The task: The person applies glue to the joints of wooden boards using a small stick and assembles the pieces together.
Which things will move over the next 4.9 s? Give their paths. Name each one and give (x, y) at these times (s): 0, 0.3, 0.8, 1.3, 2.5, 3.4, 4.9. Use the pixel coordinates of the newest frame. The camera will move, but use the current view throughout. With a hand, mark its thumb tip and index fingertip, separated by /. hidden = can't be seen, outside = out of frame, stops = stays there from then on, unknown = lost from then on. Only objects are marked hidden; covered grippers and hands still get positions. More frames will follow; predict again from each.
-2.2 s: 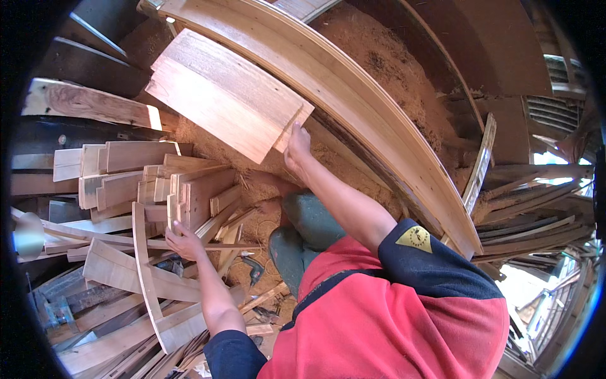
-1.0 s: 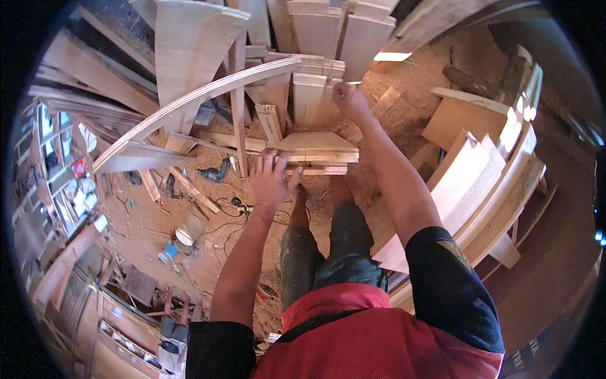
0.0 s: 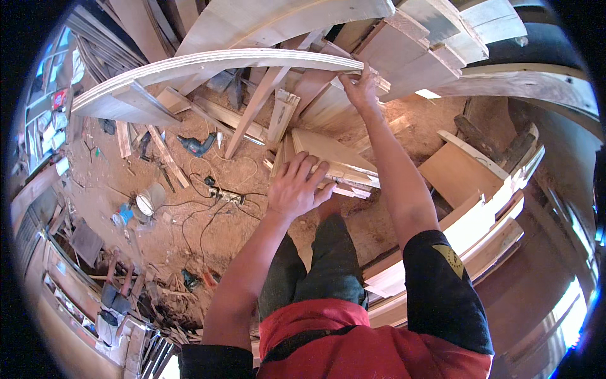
stack of short tenoned boards: (336, 169) (338, 164) (334, 165) (337, 166) (314, 168) (313, 167) (318, 173)
L-shaped wooden frame: (208, 60) (215, 44) (243, 43) (253, 51) (141, 6) (173, 6) (173, 6)
bunch of long wooden panels: (331, 81) (331, 81) (331, 81) (331, 81) (331, 81) (331, 81) (342, 68)
left hand: (332, 183)/(326, 164) (335, 181)/(329, 160) (333, 186)/(326, 166) (331, 188)/(324, 167) (335, 186)/(327, 167) (335, 203)/(328, 187) (337, 207)/(330, 190)
right hand: (340, 75)/(353, 58) (343, 80)/(351, 66) (336, 101)/(344, 95) (354, 124)/(371, 99) (202, 27)/(208, 19) (299, 72)/(301, 62) (299, 60)/(302, 46)

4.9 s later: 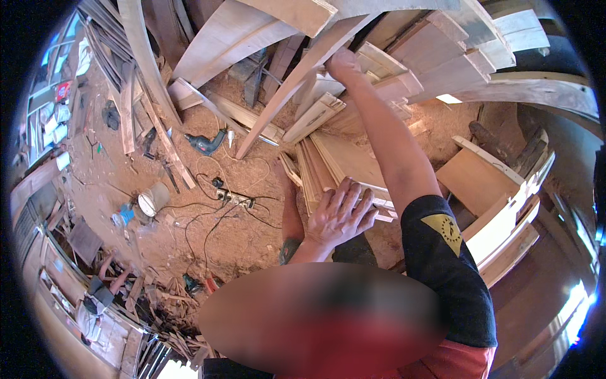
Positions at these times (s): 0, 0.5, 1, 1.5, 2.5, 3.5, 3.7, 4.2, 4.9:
bunch of wide wooden panels: (494, 229) (494, 229) (494, 229) (494, 229) (494, 229) (452, 265) (446, 269) (367, 348) (236, 365)
stack of short tenoned boards: (343, 175) (371, 175) (385, 128) (381, 111) stops
bunch of long wooden panels: (365, 68) (391, 50) (548, 202) (452, 367) (329, 331) (391, 321) stops
left hand: (374, 210)/(367, 192) (378, 197)/(368, 174) (390, 137)/(383, 110) (300, 227)/(297, 208) (286, 268)/(283, 248) (435, 240)/(427, 225) (439, 251)/(430, 234) (344, 327)/(357, 299) (255, 360)/(264, 354)
right hand: (325, 56)/(327, 43) (434, 36)/(442, 34) unknown

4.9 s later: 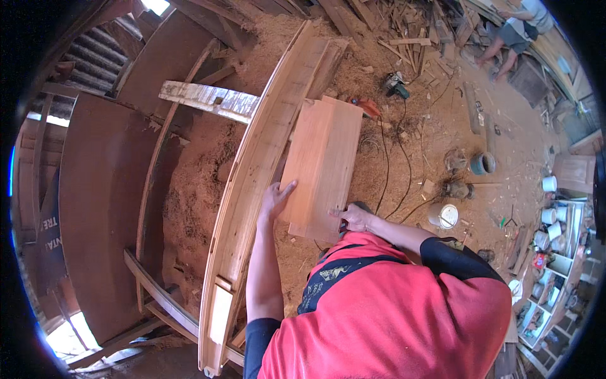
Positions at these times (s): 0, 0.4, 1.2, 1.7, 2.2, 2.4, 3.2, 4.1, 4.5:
bunch of wide wooden panels: (322, 166) (331, 150) (331, 132) stops
bunch of narrow grooved wooden rails: (332, 320) (332, 320) (332, 320) (332, 320) (332, 320) (332, 320) (329, 321) (364, 325) (344, 312)
bunch of narrow grooved wooden rails: (312, 326) (312, 326) (312, 326) (312, 326) (312, 326) (312, 326) (311, 319) (309, 364) (343, 353)
left hand: (295, 182)/(286, 190) (294, 201)/(286, 198) (320, 318)/(322, 315) (340, 352)/(343, 349) (351, 312)/(352, 306) (323, 318)/(326, 313) (325, 319)/(337, 324) (379, 338)/(379, 329) (366, 318)/(357, 319)
right hand: (330, 213)/(326, 211) (338, 187)/(336, 187) (343, 196)/(348, 201) (268, 315)/(267, 310) (285, 342)/(284, 338) (299, 339)/(298, 336) (307, 323)/(307, 327) (285, 378)/(283, 378) (305, 367)/(318, 375)

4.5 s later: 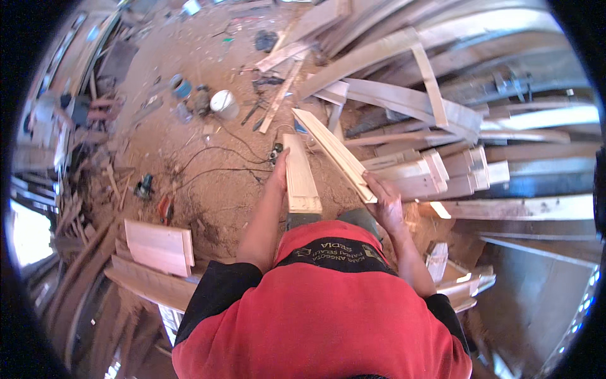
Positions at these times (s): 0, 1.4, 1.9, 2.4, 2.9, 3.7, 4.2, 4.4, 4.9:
bunch of narrow grooved wooden rails: (300, 175) (236, 174) (189, 173) (136, 180) (114, 175) (148, 125) (173, 130) (170, 134) (178, 113)
bunch of narrow grooved wooden rails: (334, 154) (232, 136) (170, 155) (135, 181) (117, 187) (141, 128) (165, 122) (157, 115) (160, 103)
left hand: (288, 150)/(303, 156) (204, 161)/(223, 142) (166, 172)/(167, 172) (114, 202)/(127, 183) (116, 164)/(116, 171) (129, 128)/(136, 127) (156, 123)/(161, 123) (154, 122)/(157, 121) (158, 107)/(161, 104)
right hand: (364, 199)/(365, 176) (249, 119)/(232, 112) (192, 102)/(197, 111) (143, 135)/(151, 140) (160, 128)/(171, 123) (228, 87)/(230, 87) (222, 92)/(220, 92) (228, 99)/(226, 99) (223, 89)/(224, 87)

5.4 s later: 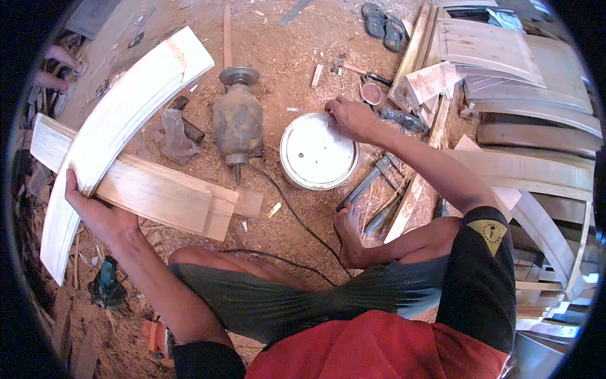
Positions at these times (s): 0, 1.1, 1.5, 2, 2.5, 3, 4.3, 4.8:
bunch of narrow grooved wooden rails: (137, 182) (143, 167) (174, 165) (191, 162) (195, 169) (185, 167) (148, 161) (170, 155)
bunch of narrow grooved wooden rails: (109, 133) (139, 135) (170, 132) (194, 121) (197, 122) (175, 119) (123, 128) (136, 124)
thin wooden glue stick: hidden (359, 130) (342, 146) (362, 127) (328, 87) (320, 98) (373, 97) (340, 152)
round white bucket lid: (319, 150) (362, 98) stops
left hand: (69, 173)/(83, 151) (97, 146)/(113, 133) (137, 130)/(155, 124) (150, 121)/(173, 115) (145, 126)/(172, 116) (132, 131)/(156, 118) (94, 152)/(109, 131) (107, 142)/(124, 122)
right hand: (332, 120)/(333, 112) (333, 149)/(337, 149) (326, 157)/(327, 155) (377, 128)/(371, 125) (342, 94)/(336, 89) (326, 105)/(312, 96) (360, 103)/(356, 97) (335, 157)/(339, 153)

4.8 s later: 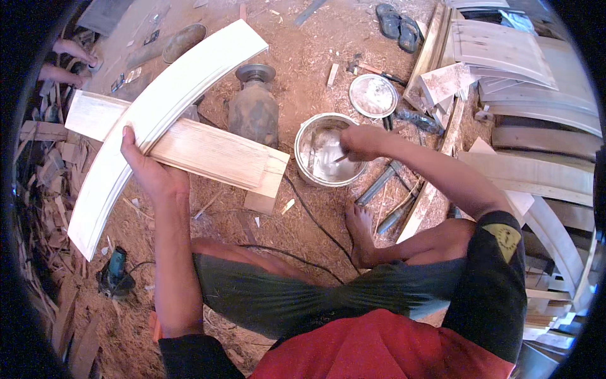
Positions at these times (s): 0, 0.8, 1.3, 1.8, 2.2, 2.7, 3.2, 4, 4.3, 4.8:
bunch of narrow grooved wooden rails: (185, 147) (222, 122) (176, 135) (152, 138) (143, 142) (112, 163) (203, 97) (268, 133) (256, 126) (252, 121)
bunch of narrow grooved wooden rails: (151, 116) (172, 96) (127, 128) (110, 141) (104, 147) (106, 144) (146, 137) (213, 127) (203, 130) (198, 126)
thin wooden glue stick: (355, 150) (359, 127) (308, 140) (272, 140) (276, 145) (364, 136) (362, 133) (372, 82) (375, 84) (351, 90)
left hand: (122, 131)/(140, 114) (144, 107)/(168, 85) (105, 145)/(123, 119) (91, 165)/(103, 135) (84, 170)/(96, 138) (72, 177)/(80, 152) (164, 168)/(150, 140) (223, 173)/(216, 123) (212, 170)/(206, 127) (209, 167)/(202, 130)
right hand: (350, 155)/(354, 152) (374, 142)/(362, 133) (332, 159)/(313, 144) (279, 149)/(270, 138) (268, 119)/(258, 105) (353, 138)/(354, 135) (350, 146)/(350, 137) (379, 88)/(374, 80) (371, 92)/(366, 86) (347, 91)/(344, 89)

